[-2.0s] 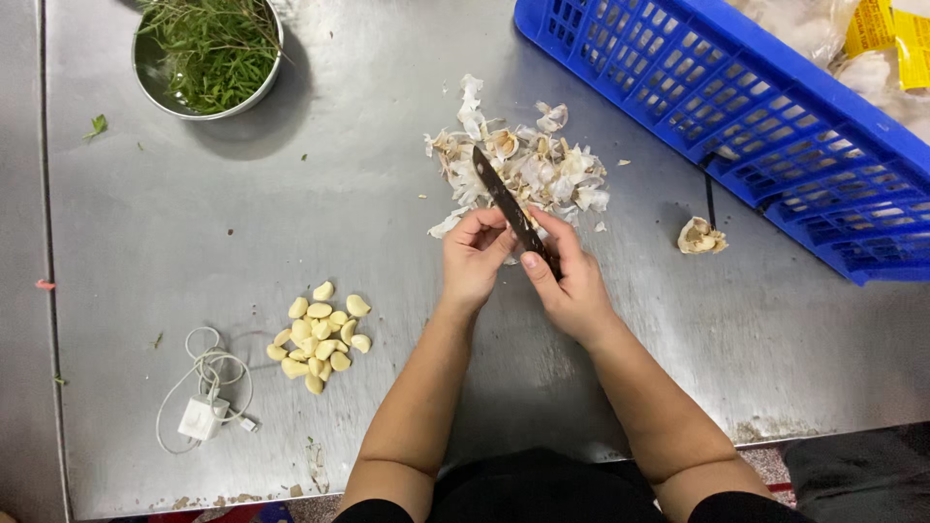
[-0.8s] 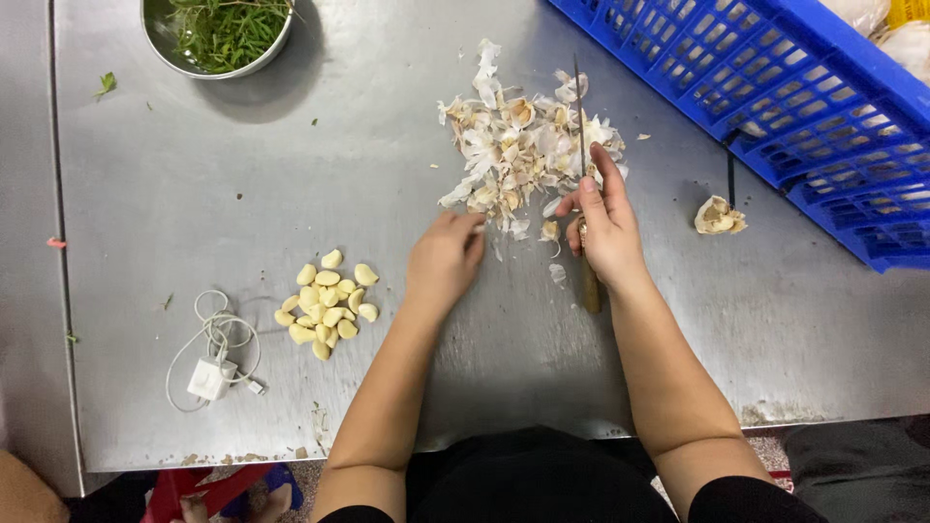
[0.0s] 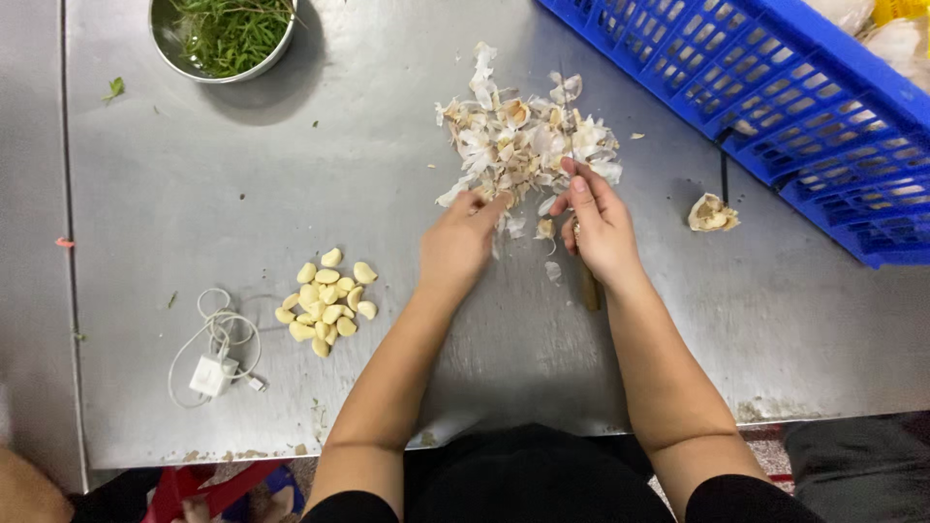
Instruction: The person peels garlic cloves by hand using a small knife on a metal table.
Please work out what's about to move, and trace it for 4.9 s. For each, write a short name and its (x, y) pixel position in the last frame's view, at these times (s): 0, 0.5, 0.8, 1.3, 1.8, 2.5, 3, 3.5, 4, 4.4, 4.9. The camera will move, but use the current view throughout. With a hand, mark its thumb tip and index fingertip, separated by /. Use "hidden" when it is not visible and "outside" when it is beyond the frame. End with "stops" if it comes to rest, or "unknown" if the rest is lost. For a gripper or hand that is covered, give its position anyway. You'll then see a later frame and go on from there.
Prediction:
dark knife with wooden handle: (578, 186) (564, 217) (536, 193) (525, 190) (525, 185) (542, 195) (539, 193) (534, 196) (536, 198) (571, 188) (536, 199)
garlic clove: hidden (516, 165) (513, 170) hidden hidden (521, 181) (505, 172) (517, 180) (520, 181) (493, 169) (516, 175)
left hand: (488, 225)/(502, 202) (524, 173)/(518, 149) (509, 174)/(516, 162) (509, 188)/(508, 182) (515, 194)/(514, 188) (523, 189)/(518, 170) (505, 182)/(509, 155) (515, 190)/(515, 165) (515, 191)/(515, 170) (493, 177)/(499, 155) (514, 189)/(515, 166)
right hand: (579, 180)/(563, 162) (568, 190)/(552, 168) (541, 203)/(532, 173) (528, 211)/(534, 168) (528, 211)/(541, 164) (549, 204)/(539, 178) (538, 208)/(544, 158) (537, 210)/(531, 172) (541, 210)/(532, 175) (573, 189)/(573, 152) (539, 213)/(533, 170)

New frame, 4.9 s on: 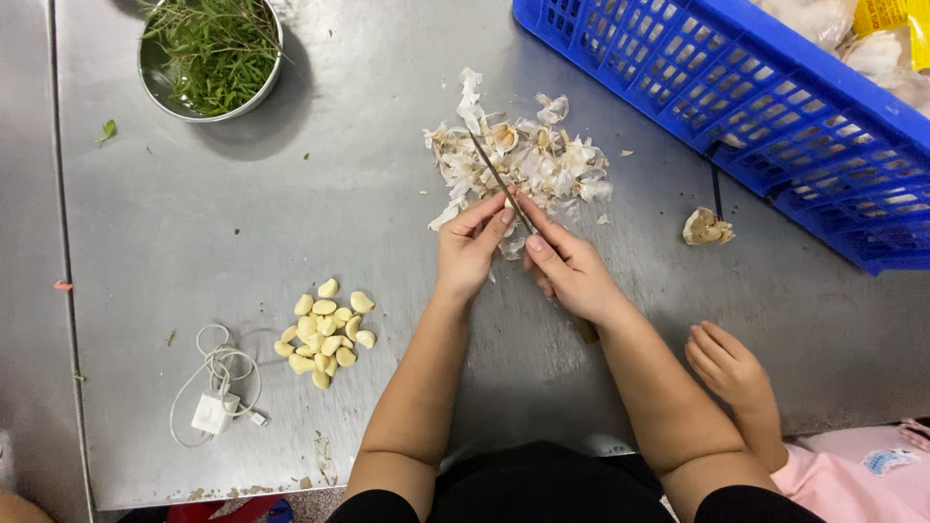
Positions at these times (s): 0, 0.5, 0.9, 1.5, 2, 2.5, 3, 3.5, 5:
dark knife with wooden handle: (529, 228) (528, 228) (535, 231) (564, 204) (554, 211) (696, 249) (695, 175) (526, 224) (506, 227)
partial garlic bulb: (706, 227) (706, 227) (706, 227) (706, 227) (706, 227) (693, 215) (683, 205) (636, 204) (636, 204)
garlic clove: (509, 203) (509, 207) (503, 207) (469, 213) hidden hidden hidden hidden hidden
garlic clove: hidden hidden hidden hidden hidden (463, 363) (512, 270) (506, 215) (490, 207)
left hand: (507, 217)/(507, 194) (506, 219)/(508, 194) (498, 212)/(497, 196) (477, 220)/(473, 199) (324, 346)/(316, 315) (438, 313)/(457, 308) (509, 282)/(512, 254) (507, 222)/(506, 196) (497, 223)/(489, 191)
right hand: (532, 243)/(524, 199) (527, 241)/(521, 198) (539, 235)/(524, 203) (568, 201)/(556, 175) (555, 200)/(547, 174) (683, 200)/(655, 184) (673, 206)/(696, 180) (530, 233)/(517, 198) (514, 242)/(503, 205)

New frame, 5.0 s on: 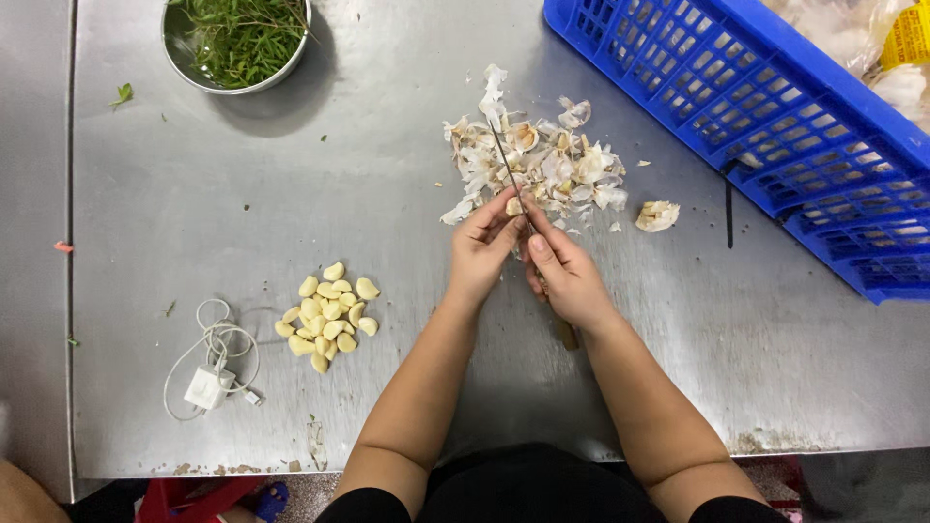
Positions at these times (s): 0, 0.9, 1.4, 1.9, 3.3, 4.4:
dark knife with wooden handle: (529, 227) (527, 228) (550, 226) (551, 220) (537, 231) (551, 228)
garlic clove: (513, 206) (517, 212) (520, 215) (510, 205) (517, 211) (496, 280)
left hand: (518, 222)/(513, 190) (515, 223)/(513, 216) (520, 224)/(517, 215) (505, 216)/(503, 195) (510, 215)/(515, 199) (497, 290)/(494, 275)
right hand: (536, 243)/(527, 205) (525, 246)/(540, 197) (558, 221)/(537, 240) (554, 224)/(546, 187) (540, 242)/(531, 203) (534, 252)/(539, 200)

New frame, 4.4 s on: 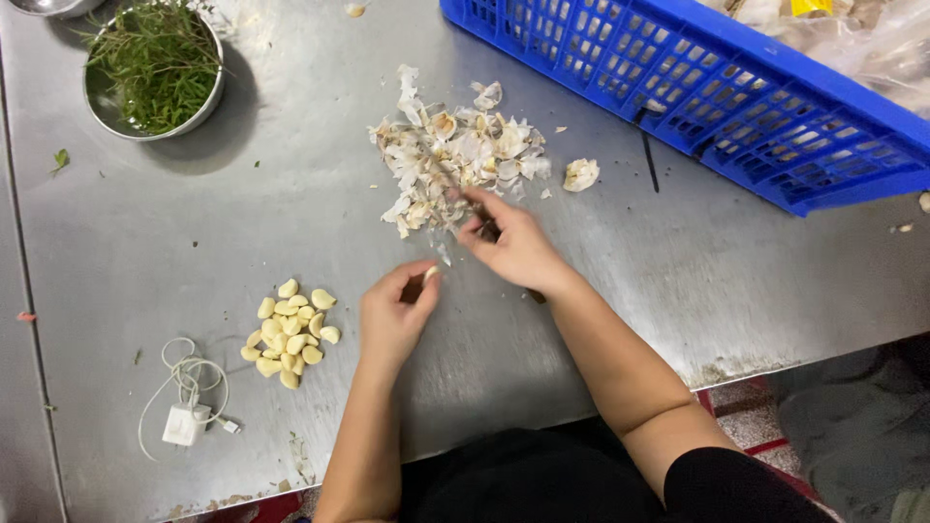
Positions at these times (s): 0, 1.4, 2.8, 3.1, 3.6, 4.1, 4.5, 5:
dark knife with wooden handle: (472, 212) (580, 139) (535, 168) (511, 201) (475, 209) (469, 204) (482, 213) (511, 205)
partial garlic bulb: (581, 174) (568, 163) (531, 186) (543, 195) stops
left hand: (434, 281)/(430, 267) (285, 328)/(261, 303) (451, 190)/(469, 190) (457, 198)/(464, 185) (457, 203)/(457, 190) (447, 197)/(445, 195) (440, 202)/(445, 198) (299, 317)/(280, 314)
right hand: (460, 238)/(457, 188) (561, 170)/(577, 139) (527, 190)/(536, 166) (502, 203)/(491, 177) (473, 220)/(463, 181) (474, 218)/(462, 182) (494, 202)/(461, 203) (509, 186)/(493, 171)

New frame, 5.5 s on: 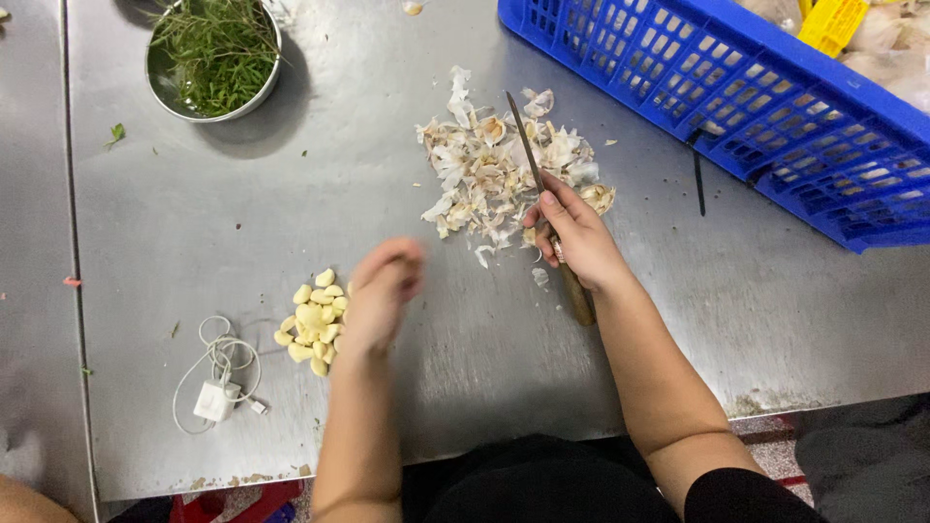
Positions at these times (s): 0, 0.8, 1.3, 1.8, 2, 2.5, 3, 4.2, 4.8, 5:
dark knife with wooden handle: (548, 211) (518, 215) (514, 217) (522, 222) (529, 222) (523, 223) (517, 224) (519, 221) (536, 213) (518, 222)
left hand: (410, 264)/(420, 250) (492, 205)/(491, 191) (488, 210)/(488, 203) (488, 202)/(485, 180) (487, 203)/(483, 179) (491, 205)/(487, 184) (484, 204)/(484, 193) (492, 211)/(492, 199) (479, 200)/(481, 187) (487, 203)/(487, 191)
right hand: (547, 195)/(536, 173) (520, 223)/(503, 190) (511, 227)/(504, 195) (525, 213)/(514, 190) (522, 216)/(513, 187) (523, 212)/(514, 187) (520, 221)/(504, 194) (521, 222)/(507, 192) (535, 209)/(522, 179) (521, 224)/(504, 194)

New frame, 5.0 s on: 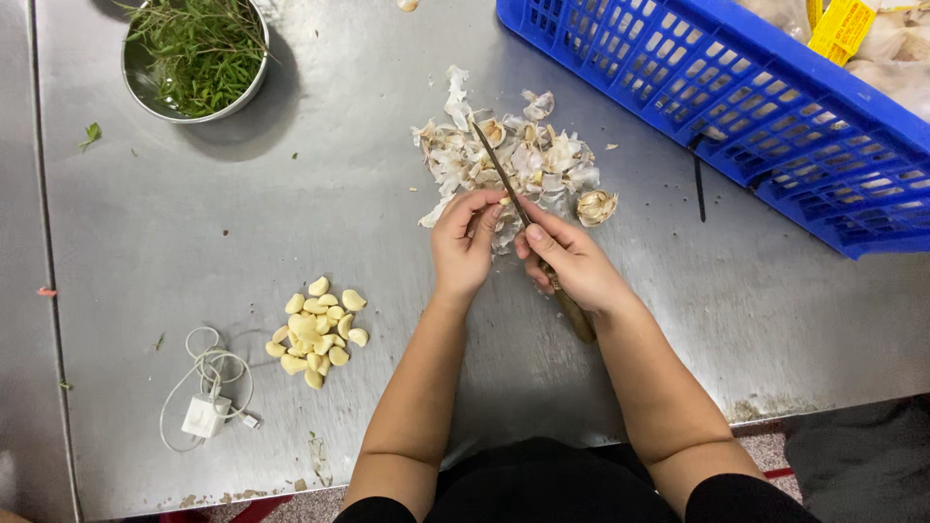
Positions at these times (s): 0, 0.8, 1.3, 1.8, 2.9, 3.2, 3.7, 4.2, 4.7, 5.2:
dark knife with wooden handle: (529, 230) (532, 233) (537, 234) (531, 236) (642, 174) (621, 174) (567, 210) (641, 178) (519, 210) (508, 216)
partial garlic bulb: (596, 208) (596, 208) (596, 208) (596, 208) (596, 208) (595, 203) (547, 239) (601, 196) (583, 175) (583, 175)
unpeeled garlic piece: hidden hidden hidden hidden hidden hidden hidden (540, 224) (497, 198) (493, 212)
left hand: (496, 209)/(497, 197) (496, 211)/(497, 202) (493, 209)/(493, 197) (500, 214)/(496, 202) (312, 330)/(308, 318) (324, 319)/(316, 312) (543, 251)/(532, 209) (537, 231)/(534, 204) (500, 208)/(489, 187) (504, 220)/(496, 203)
right hand: (532, 232)/(513, 200) (536, 228)/(516, 200) (543, 218)/(519, 195) (538, 223)/(511, 203) (601, 188)/(640, 141) (595, 201)/(619, 154) (545, 224)/(542, 197) (600, 183)/(612, 156) (524, 227)/(522, 186) (514, 234)/(520, 200)

